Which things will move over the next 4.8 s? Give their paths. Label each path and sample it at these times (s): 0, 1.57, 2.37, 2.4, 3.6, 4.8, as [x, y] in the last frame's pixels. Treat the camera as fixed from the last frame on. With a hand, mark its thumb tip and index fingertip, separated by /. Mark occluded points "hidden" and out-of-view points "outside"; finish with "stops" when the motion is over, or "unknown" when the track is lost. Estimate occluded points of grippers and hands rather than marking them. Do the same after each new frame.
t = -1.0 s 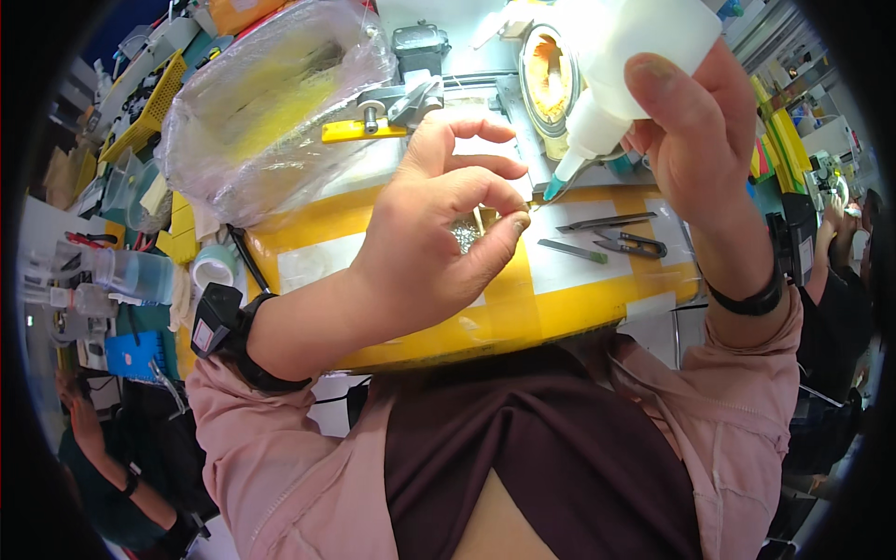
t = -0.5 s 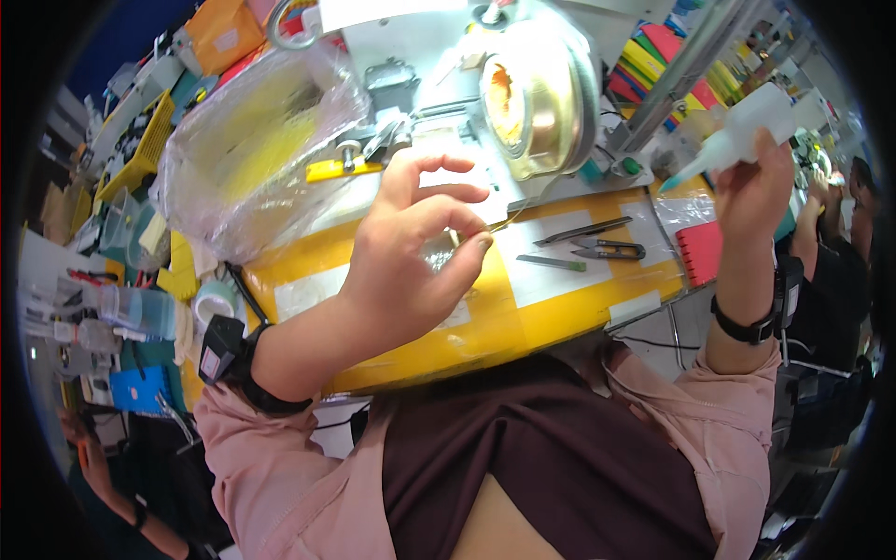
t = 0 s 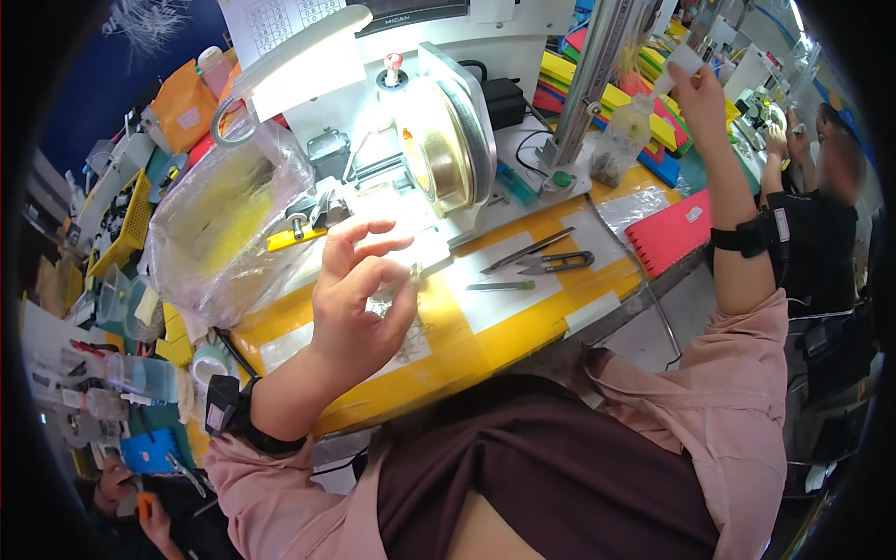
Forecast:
white squeeze bottle with teal nozzle: [679, 67] [658, 74] stops
slim metal utility knife: [529, 249] [555, 320] [521, 341] [521, 338] [554, 344] [554, 344]
thin gold-tipped strand: [416, 272] [423, 271] [416, 272] [415, 273] [407, 251] [627, 238]
left hand: [407, 281]/[406, 279] [415, 283]/[414, 276] [410, 282]/[408, 277] [409, 281]/[407, 277] [402, 264]/[401, 256] [573, 293]/[584, 242]
right hand: [674, 60]/[685, 68] [521, 322]/[528, 302] [482, 326]/[495, 308] [489, 330]/[502, 312] [544, 132]/[535, 108] [643, 231]/[644, 238]

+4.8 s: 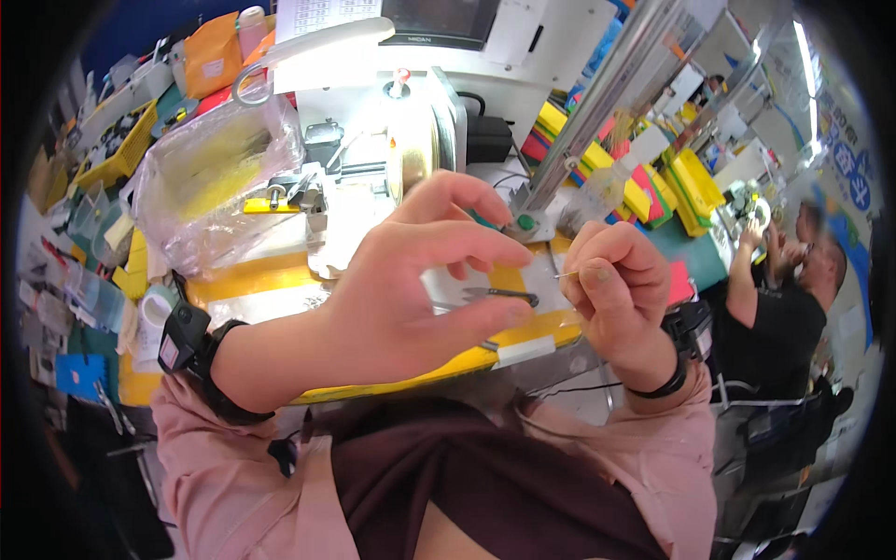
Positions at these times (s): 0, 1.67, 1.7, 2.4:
thin gold-tipped strand: [566, 274] [552, 176] [552, 176] hidden
left hand: [503, 313]/[523, 268] [508, 197]/[518, 183] [512, 195]/[520, 182] [500, 350]/[539, 290]
right hand: [582, 272]/[582, 278] [586, 219]/[594, 191] [577, 217]/[584, 191] outside

